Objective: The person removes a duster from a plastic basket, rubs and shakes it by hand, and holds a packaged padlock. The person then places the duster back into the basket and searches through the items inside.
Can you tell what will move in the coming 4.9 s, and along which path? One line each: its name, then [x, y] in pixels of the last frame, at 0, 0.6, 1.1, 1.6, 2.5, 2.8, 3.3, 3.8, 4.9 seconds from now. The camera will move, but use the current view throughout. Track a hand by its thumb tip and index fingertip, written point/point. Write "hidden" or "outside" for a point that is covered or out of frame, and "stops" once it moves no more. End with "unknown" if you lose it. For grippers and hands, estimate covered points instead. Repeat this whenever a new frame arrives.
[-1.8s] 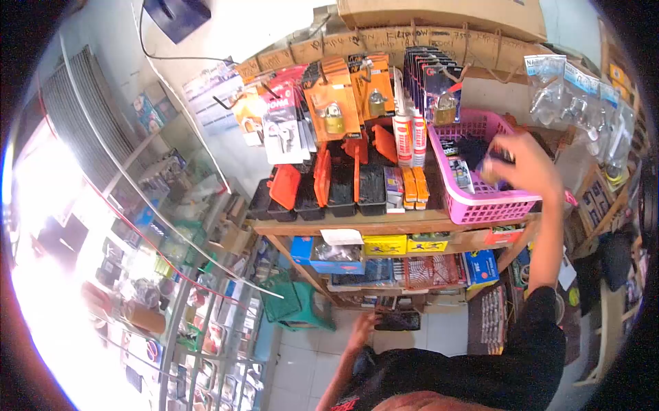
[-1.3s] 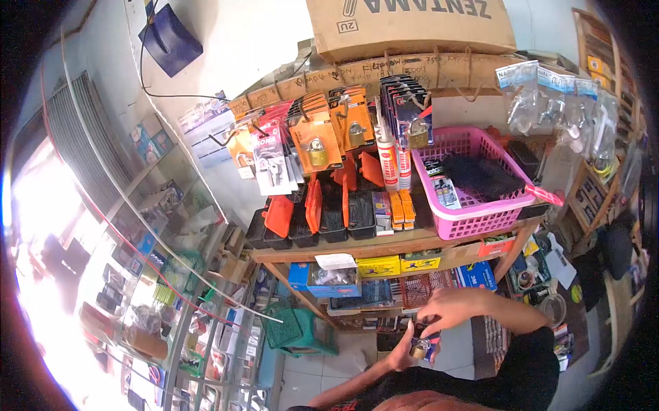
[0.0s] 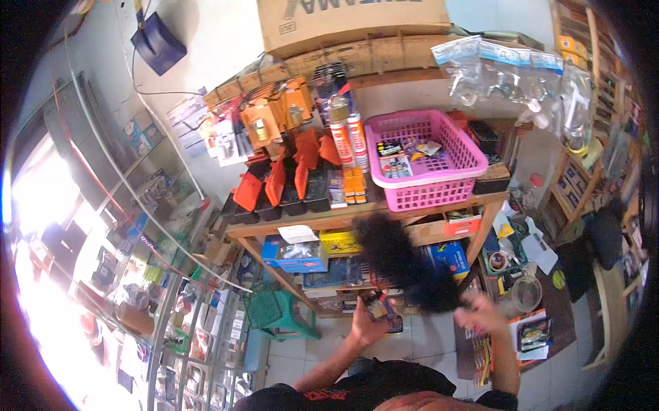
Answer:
black feather duster: [410, 267] [425, 319] [427, 326] [424, 323] [422, 322] [415, 331] [414, 333] [415, 329] [429, 325]
packaged brass padlock: [379, 307] hidden hidden hidden hidden hidden hidden hidden [400, 292]
left hand: [362, 296]/[384, 292] [398, 276]/[415, 270] [412, 281]/[432, 275] [402, 279]/[422, 273] [395, 284]/[411, 278] [399, 292]/[412, 283] [399, 285]/[413, 277] [398, 293]/[415, 285] [397, 283]/[417, 278]
right hand: [458, 315]/[456, 297] [459, 359]/[459, 350] [467, 357]/[466, 349] [463, 355]/[462, 349] [458, 357]/[458, 351] [458, 359]/[456, 352] [457, 359]/[454, 354] [457, 359]/[455, 353] [466, 360]/[462, 357]

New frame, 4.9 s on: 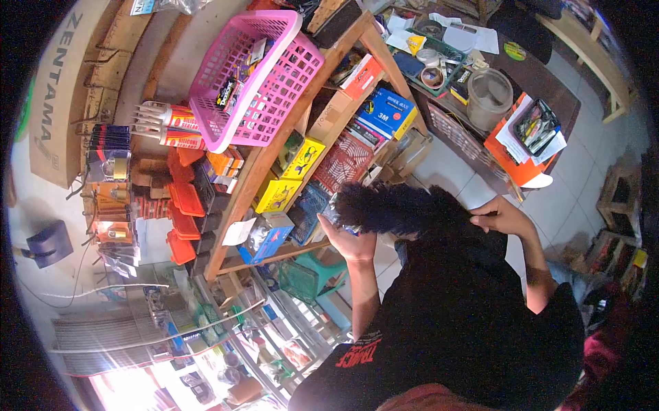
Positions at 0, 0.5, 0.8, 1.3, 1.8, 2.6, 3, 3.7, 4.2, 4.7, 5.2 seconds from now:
black feather duster: [405, 211] [403, 210] [410, 211] [408, 218] [405, 227] [395, 213] [395, 242] [385, 231] [389, 222] [378, 227] [332, 245]
packaged brass padlock: [338, 217] [337, 213] [337, 211] [338, 216] [334, 217] [328, 219] [338, 220] [343, 253] [344, 243] hidden hidden
left hand: [327, 211]/[342, 188] [330, 206]/[348, 183] [321, 210]/[341, 187] [323, 216]/[344, 193] [326, 216]/[347, 194] [307, 225]/[332, 190] [318, 229]/[342, 199] [323, 254]/[335, 227] [326, 239]/[341, 214] [320, 230]/[334, 207] [288, 233]/[287, 217]
right hand: [474, 222]/[468, 218] [474, 223]/[467, 219] [477, 225]/[473, 223] [476, 230]/[473, 231] [476, 236]/[486, 245] [470, 233]/[467, 236] [467, 238]/[464, 238] [454, 239]/[452, 238] [460, 237]/[456, 237] [445, 239]/[441, 238] [391, 251]/[396, 257]

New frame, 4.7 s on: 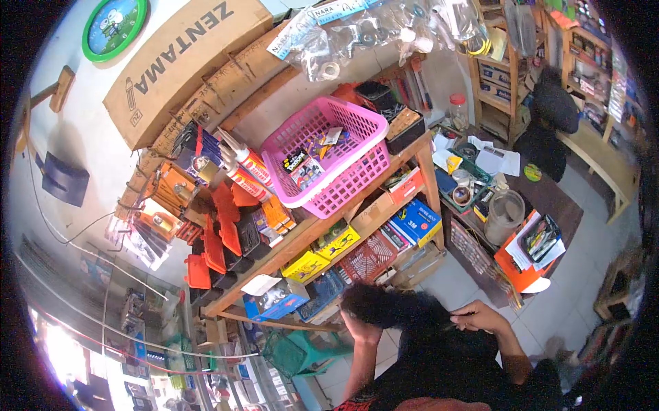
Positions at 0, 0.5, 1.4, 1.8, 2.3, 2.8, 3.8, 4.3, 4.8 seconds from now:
black feather duster: [398, 309] [355, 316] [299, 336] [291, 338] [302, 325] [323, 310] [353, 286] [369, 294] [356, 299]
left hand: [349, 301]/[367, 285] [314, 299]/[319, 284] [250, 336]/[260, 320] [254, 342]/[260, 327] [252, 320]/[260, 307] [267, 312]/[282, 294] [288, 277]/[304, 257] [297, 293]/[320, 267] [294, 305]/[307, 284]
right hand: [454, 323]/[450, 324] [408, 328]/[411, 334] [339, 338]/[347, 341] [329, 340]/[337, 345] [342, 336]/[347, 339] [367, 328]/[368, 331] [408, 286]/[415, 292] [428, 290]/[436, 296] [412, 291]/[419, 296]

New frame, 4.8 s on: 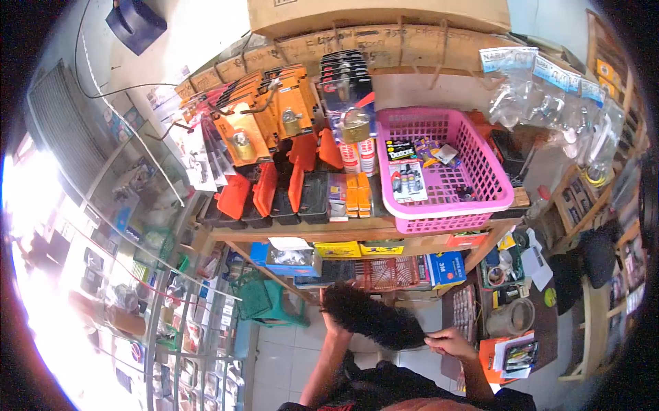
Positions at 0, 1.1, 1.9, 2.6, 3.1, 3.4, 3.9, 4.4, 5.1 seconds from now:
black feather duster: [376, 317] [337, 296] [338, 296] [334, 295] [331, 303] [332, 303] [334, 311] [336, 307] [329, 308]
left hand: [320, 292]/[346, 281] [286, 260]/[309, 250] [280, 266]/[304, 258] [280, 273]/[296, 263] [268, 269]/[294, 257] [270, 269]/[294, 261] [250, 269]/[275, 256] [252, 268]/[278, 256] [258, 269]/[286, 257]
right hand: [426, 342]/[427, 348] [381, 330]/[380, 333] [380, 333]/[381, 338] [375, 336]/[375, 338] [373, 339]/[378, 350] [371, 343]/[378, 355] [374, 347]/[381, 356] [376, 343]/[382, 354] [370, 342]/[375, 349]

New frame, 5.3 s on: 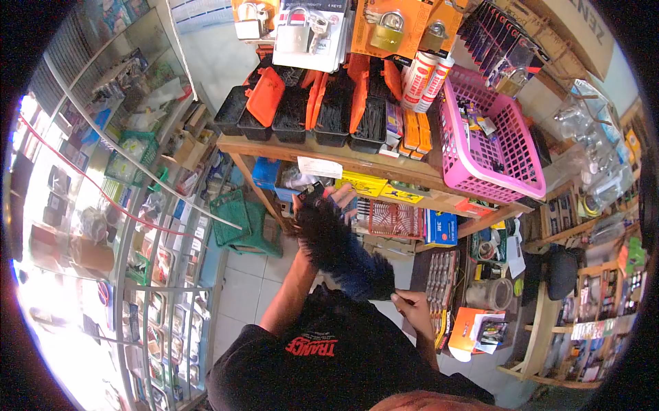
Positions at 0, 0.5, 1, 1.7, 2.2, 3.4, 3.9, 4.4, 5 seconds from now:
black feather duster: [345, 254] [351, 237] [362, 230] [360, 229] [358, 231] [383, 206] [366, 218] [341, 234] [330, 249]
packaged brass padlock: [314, 195] [320, 208] [327, 220] [323, 216] [323, 218] hidden hidden hidden [294, 202]
left hand: [291, 197]/[335, 185] [301, 204]/[337, 191] [309, 199]/[337, 187] [312, 196]/[339, 184] [313, 198]/[338, 184] [352, 218]/[379, 214] [340, 209]/[372, 203] [305, 198]/[332, 183] [284, 201]/[311, 188]
right hand: [392, 298]/[391, 296] [391, 293]/[393, 305] [392, 289]/[393, 301] [390, 290]/[389, 297] [387, 290]/[391, 303] [397, 274]/[399, 288] [389, 279]/[390, 272] [383, 284]/[383, 282] [381, 283]/[389, 296]

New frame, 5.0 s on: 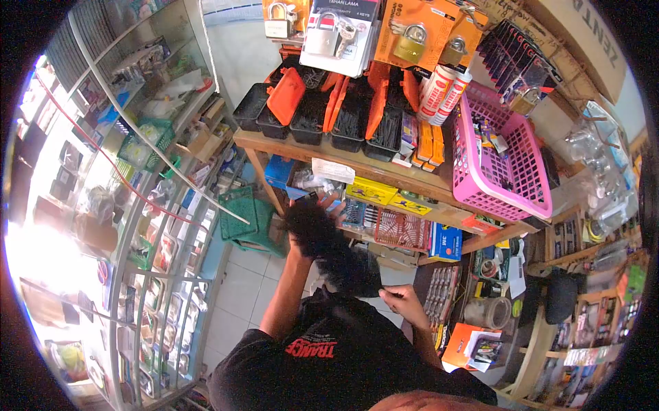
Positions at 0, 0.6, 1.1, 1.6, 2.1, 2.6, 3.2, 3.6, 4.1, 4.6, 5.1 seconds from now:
black feather duster: [336, 252] [375, 221] [349, 240] [334, 251] [331, 249] [333, 239] [342, 239] [348, 247] [346, 254] [343, 245] [340, 234]
packaged brass padlock: [305, 201] [313, 212] [309, 216] [304, 201] hidden hidden hidden [311, 221] [305, 218] [309, 227] [319, 245]
left hand: [295, 199]/[323, 189] [302, 203]/[314, 200] [293, 206]/[324, 194] [302, 207]/[325, 195] [309, 211]/[333, 201] [309, 215]/[339, 208] [306, 215]/[332, 205] [295, 209]/[320, 198] [289, 209]/[319, 200] [297, 212]/[321, 201] [311, 223]/[334, 217]
right hand: [382, 290]/[389, 303] [399, 279]/[404, 295] [383, 292]/[383, 288] [375, 295]/[374, 293] [373, 293]/[373, 289] [367, 292]/[366, 287] [369, 293]/[370, 297] [375, 299]/[375, 296] [374, 305]/[375, 313] [369, 302]/[370, 309] [368, 293]/[372, 309]

